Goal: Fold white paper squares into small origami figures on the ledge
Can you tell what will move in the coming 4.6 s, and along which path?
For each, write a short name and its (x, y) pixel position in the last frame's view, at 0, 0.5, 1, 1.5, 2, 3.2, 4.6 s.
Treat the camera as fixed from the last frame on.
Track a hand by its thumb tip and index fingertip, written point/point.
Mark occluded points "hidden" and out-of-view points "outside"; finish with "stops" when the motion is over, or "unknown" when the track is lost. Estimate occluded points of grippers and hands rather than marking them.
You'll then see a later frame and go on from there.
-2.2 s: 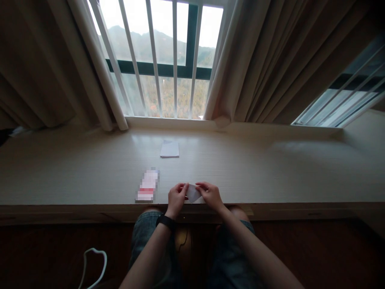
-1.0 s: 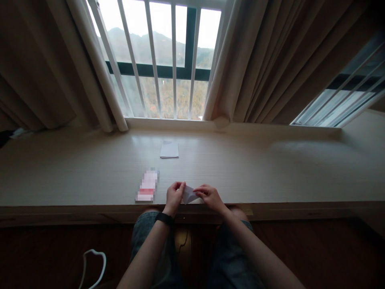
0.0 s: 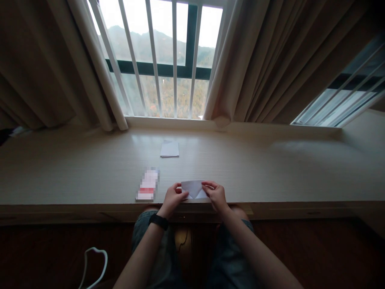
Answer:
left hand: (190, 192)/(186, 187) (187, 192)/(188, 184) (188, 187)/(189, 195) (191, 195)/(187, 187) (188, 189)/(185, 188) (186, 195)/(187, 194) (192, 195)/(194, 191)
right hand: (202, 186)/(202, 183) (201, 188)/(200, 183) (199, 189)/(199, 182) (202, 188)/(200, 183) (197, 188)/(197, 181) (199, 194)/(197, 193) (201, 196)/(194, 188)

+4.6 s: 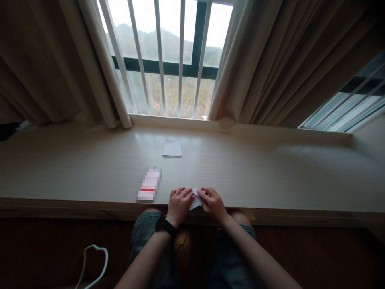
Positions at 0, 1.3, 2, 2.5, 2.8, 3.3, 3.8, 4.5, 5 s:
right hand: (203, 198)/(195, 190) (201, 198)/(194, 191) (201, 201)/(193, 193) (200, 200)/(193, 193) (199, 201)/(193, 193) (200, 204)/(193, 193) (200, 204)/(193, 193) (199, 205)/(194, 192) (203, 210)/(199, 197)

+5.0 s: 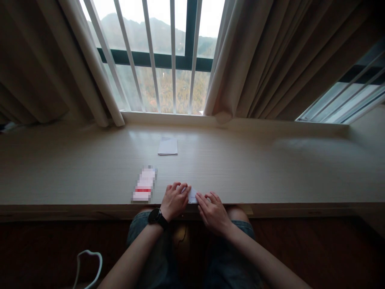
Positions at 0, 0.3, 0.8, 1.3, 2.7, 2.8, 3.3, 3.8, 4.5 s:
left hand: (188, 196)/(192, 187) (187, 196)/(192, 187) (188, 196)/(192, 187) (190, 196)/(193, 189) (192, 216)/(196, 201) stops
right hand: (200, 208)/(195, 195) (208, 211)/(203, 198) (197, 199)/(192, 189) (205, 210)/(200, 197) (202, 201)/(199, 200) (201, 199)/(199, 200) (202, 197)/(200, 198) (200, 191)/(200, 193) (199, 191)/(200, 192)

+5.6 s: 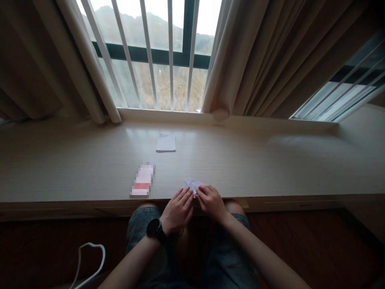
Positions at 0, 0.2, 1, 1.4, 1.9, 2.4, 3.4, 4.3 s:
right hand: (198, 196)/(194, 190) (198, 198)/(194, 189) (200, 203)/(195, 191) (202, 199)/(197, 190) (207, 196)/(202, 188) (206, 194)/(202, 188) (200, 202)/(194, 192) (199, 189)/(198, 180)

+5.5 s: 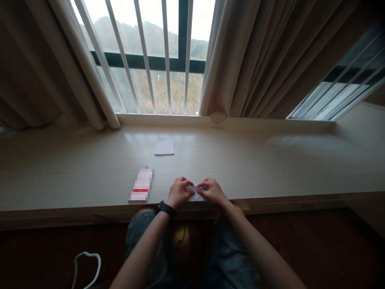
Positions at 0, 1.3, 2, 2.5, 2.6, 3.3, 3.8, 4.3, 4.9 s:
left hand: (193, 192)/(194, 186) (192, 194)/(198, 191) (194, 198)/(198, 192) (194, 199)/(198, 191) (195, 199)/(198, 191) (194, 198)/(195, 190) (193, 199)/(193, 189) (190, 201)/(192, 192) (187, 193)/(192, 185)
right hand: (199, 190)/(197, 187) (201, 193)/(197, 190) (201, 199)/(196, 190) (200, 198)/(197, 190) (200, 198)/(198, 190) (200, 199)/(199, 189) (204, 199)/(203, 190) (210, 201)/(206, 191) (198, 204)/(194, 193)

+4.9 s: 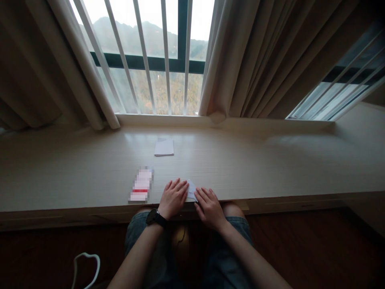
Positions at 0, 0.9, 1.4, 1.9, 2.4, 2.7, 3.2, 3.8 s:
left hand: (187, 193)/(191, 185) (192, 204)/(196, 200) (191, 193)/(190, 191) (187, 189)/(187, 189) (185, 187)/(187, 188) (184, 190)/(188, 188) (184, 196)/(188, 192) (181, 193)/(189, 190)
right hand: (197, 205)/(193, 193) (200, 210)/(194, 200) (199, 194)/(200, 194) (198, 190)/(197, 191) (199, 190)/(196, 189) (201, 195)/(192, 188) (200, 202)/(192, 193) (197, 185)/(194, 189)

